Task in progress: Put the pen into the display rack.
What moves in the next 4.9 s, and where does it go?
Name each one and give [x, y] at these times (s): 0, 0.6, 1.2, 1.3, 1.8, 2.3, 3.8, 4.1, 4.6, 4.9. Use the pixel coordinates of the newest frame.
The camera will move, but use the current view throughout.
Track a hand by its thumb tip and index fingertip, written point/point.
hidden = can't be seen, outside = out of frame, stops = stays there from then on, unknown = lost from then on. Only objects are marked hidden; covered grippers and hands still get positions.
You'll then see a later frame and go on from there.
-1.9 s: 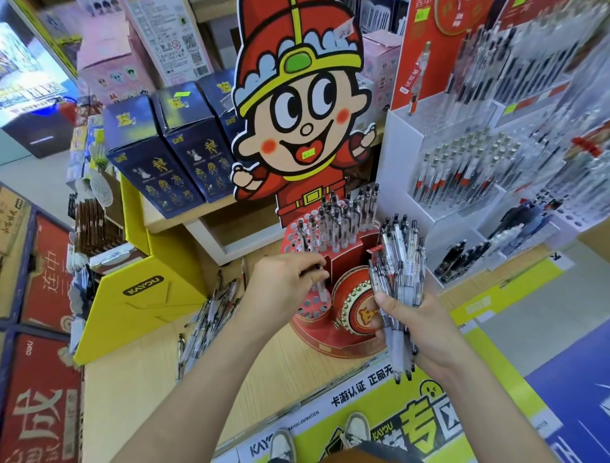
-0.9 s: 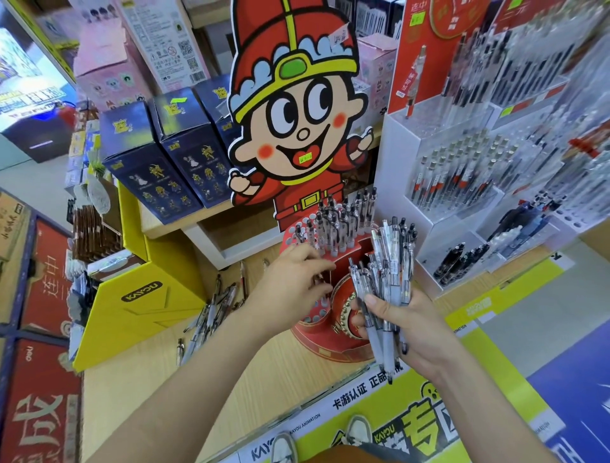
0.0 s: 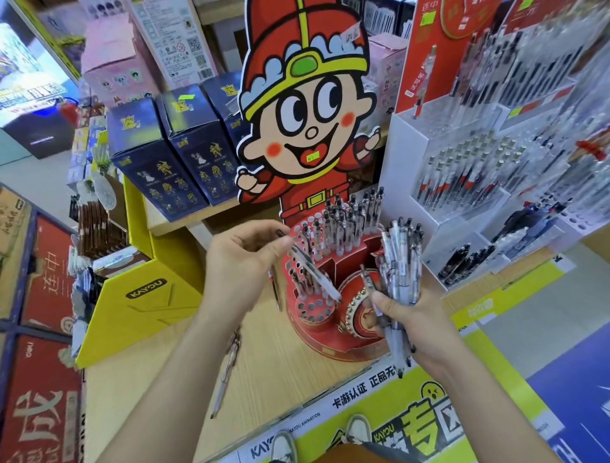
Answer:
bunch of clear gel pens: [398, 294] [388, 297] [382, 296] [381, 295] [376, 301] [361, 305] [362, 306] [366, 309] [351, 320] [343, 325]
clear gel pen with black clicker: [310, 267] [312, 285] [317, 286] [319, 287] hidden hidden hidden hidden hidden hidden
clear gel pen with black clicker: hidden hidden hidden hidden [357, 275] [335, 270] [293, 289] [296, 291] [298, 294] hidden
left hand: [292, 240]/[292, 231] [311, 276]/[312, 268] [323, 281]/[318, 272] [323, 281]/[318, 273] [354, 258]/[351, 231] [318, 244]/[327, 219] [290, 281]/[290, 272] [296, 285]/[294, 277] [299, 293]/[296, 281] [320, 298]/[313, 265]
right hand: [370, 294]/[370, 291] [364, 298]/[369, 294] [357, 303]/[363, 301] [358, 304]/[362, 301] [352, 311]/[357, 306] [338, 325]/[338, 311] [344, 312]/[352, 310] [349, 315]/[354, 314] [333, 326]/[340, 320] [329, 333]/[334, 315]

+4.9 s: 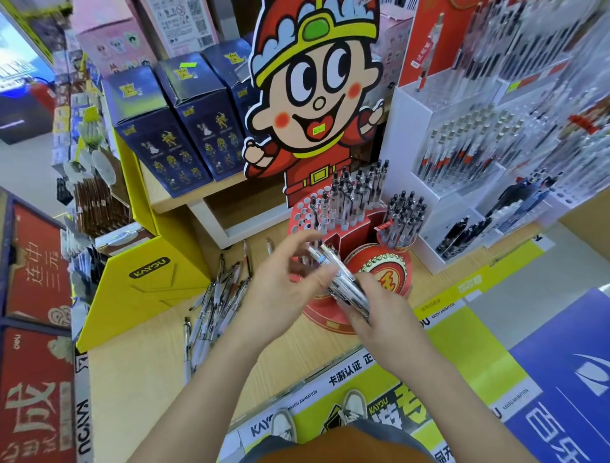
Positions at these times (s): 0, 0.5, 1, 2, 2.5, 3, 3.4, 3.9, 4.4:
bunch of clear gel pens: [353, 294] [351, 298] [360, 287] [387, 283] [371, 287] [364, 291] [356, 288] [360, 286] [352, 285]
clear gel pen with black clicker: hidden [344, 300] [289, 259] [282, 267] [288, 273] [303, 276] [304, 274] stops
left hand: [335, 265]/[326, 234] [335, 276]/[329, 223] [259, 228]/[252, 202] [271, 249]/[268, 244] [290, 260]/[286, 257] [302, 267]/[304, 259] [307, 263]/[300, 261] [307, 265]/[303, 256] [317, 273]/[308, 266]
right hand: [340, 303]/[344, 285] [348, 275]/[330, 283] [348, 291]/[350, 297] [362, 271]/[373, 290] [347, 286]/[358, 295] [340, 294]/[346, 290] [337, 295]/[342, 291] [337, 290]/[342, 291] [335, 292]/[338, 287]

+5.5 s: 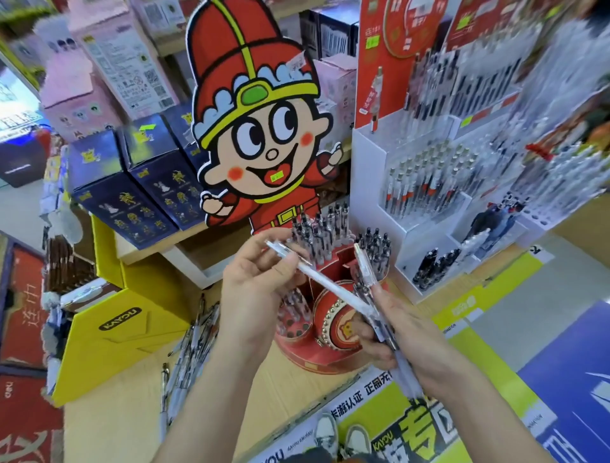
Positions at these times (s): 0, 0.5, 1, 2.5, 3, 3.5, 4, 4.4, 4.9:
bunch of clear gel pens: [383, 325] [509, 267] outside outside outside outside outside [601, 211] [553, 229]
white gel pen: [322, 280] [447, 213] [569, 155] hidden hidden hidden hidden hidden hidden
clear pen with red band: hidden hidden hidden hidden hidden outside [590, 145] [557, 177] [442, 162]
left hand: [295, 256]/[296, 237] [428, 188]/[437, 180] [573, 148]/[573, 141] [534, 170]/[551, 161] [526, 181]/[542, 176] outside [570, 110]/[568, 115] [542, 149]/[537, 142] [439, 146]/[430, 142]
right hand: [366, 290]/[357, 309] [479, 247]/[466, 257] outside outside outside/[597, 178] outside [608, 175]/[601, 171] [564, 209]/[548, 213] [526, 207]/[510, 206]

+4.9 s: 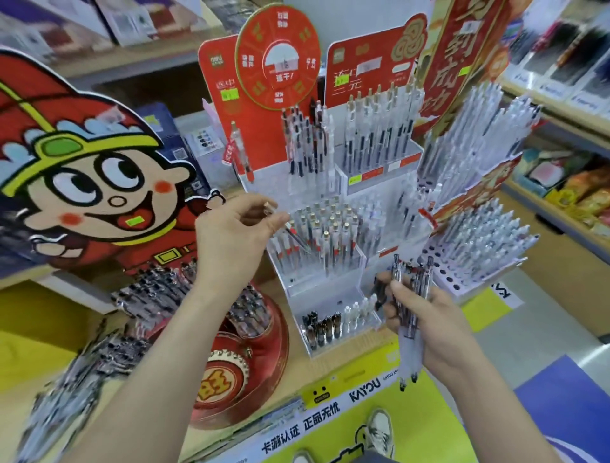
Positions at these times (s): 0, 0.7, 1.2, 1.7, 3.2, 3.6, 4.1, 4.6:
bunch of clear gel pens: [410, 315] [396, 298] [386, 298] [377, 300] [213, 358] [165, 379] [134, 386] hidden
clear pen with red band: [290, 230] [313, 242] [314, 242] hidden hidden hidden hidden hidden
clear gel pen with black clicker: hidden hidden hidden [350, 293] [117, 368] [116, 368] [111, 367] hidden
clear gel pen with black clicker: hidden hidden hidden hidden [208, 365] [154, 389] [113, 394] [98, 399]
clear gel pen with black clicker: hidden hidden hidden hidden [220, 351] [181, 367] [157, 375] [139, 379]
left hand: [287, 213]/[278, 207] [320, 223]/[306, 236] [322, 222]/[308, 229] [354, 244]/[349, 246] [116, 356]/[109, 349] [118, 364]/[118, 354] [113, 344]/[121, 343] [97, 343]/[116, 328]
right hand: [388, 285]/[375, 281] [378, 269]/[364, 267] [371, 264]/[353, 262] [353, 266]/[334, 273] [186, 320]/[177, 335] [135, 349]/[137, 338] [111, 359]/[124, 329] [90, 362]/[120, 337]

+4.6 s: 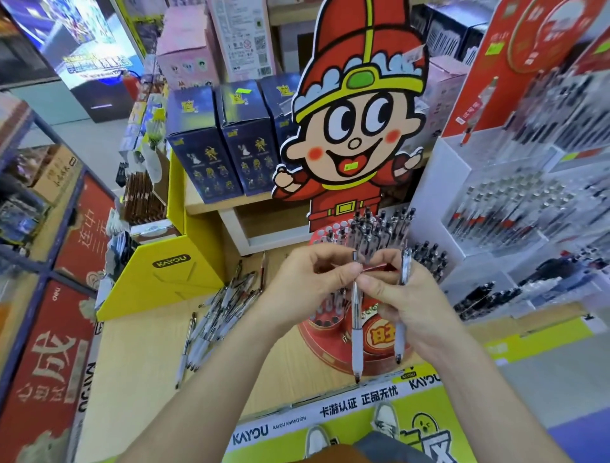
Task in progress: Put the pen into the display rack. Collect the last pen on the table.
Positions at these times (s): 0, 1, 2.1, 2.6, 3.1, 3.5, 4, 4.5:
clear gel pen with black clicker: [356, 315] [307, 311] [317, 307] [327, 308] [329, 309] hidden hidden hidden
clear gel pen with black clicker: [402, 304] [353, 301] [340, 306] [341, 308] hidden hidden hidden hidden
left hand: [359, 266]/[362, 258] [305, 297]/[304, 284] [315, 302]/[316, 283] [329, 304]/[331, 293] [333, 315]/[324, 311] [314, 317]/[309, 301] [177, 360]/[162, 343] [205, 341]/[196, 339]
right hand: [356, 281]/[367, 265] [356, 291]/[354, 284] [346, 310]/[338, 297] [340, 312]/[340, 309] [362, 320]/[353, 309] [343, 340]/[332, 341] [246, 357]/[261, 350] [209, 336]/[208, 343]

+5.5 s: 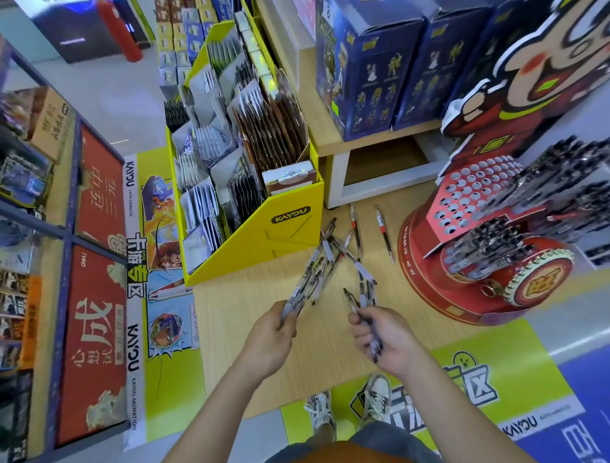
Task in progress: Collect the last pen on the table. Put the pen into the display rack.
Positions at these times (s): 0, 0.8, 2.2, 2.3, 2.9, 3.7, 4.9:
batch of grey-grip gel pens: [334, 296] [359, 282] outside outside outside outside outside
clear gel pen with black clicker: hidden hidden hidden hidden hidden [581, 254] [577, 191]
left hand: [293, 311]/[295, 322] [365, 333]/[363, 301] [499, 231]/[524, 228] [512, 236]/[522, 228] [522, 242]/[520, 234] [526, 251]/[519, 242] [577, 157]/[570, 149]
right hand: [354, 312]/[355, 314] [339, 278]/[343, 281] outside outside outside/[608, 281] [581, 277]/[588, 264] outside

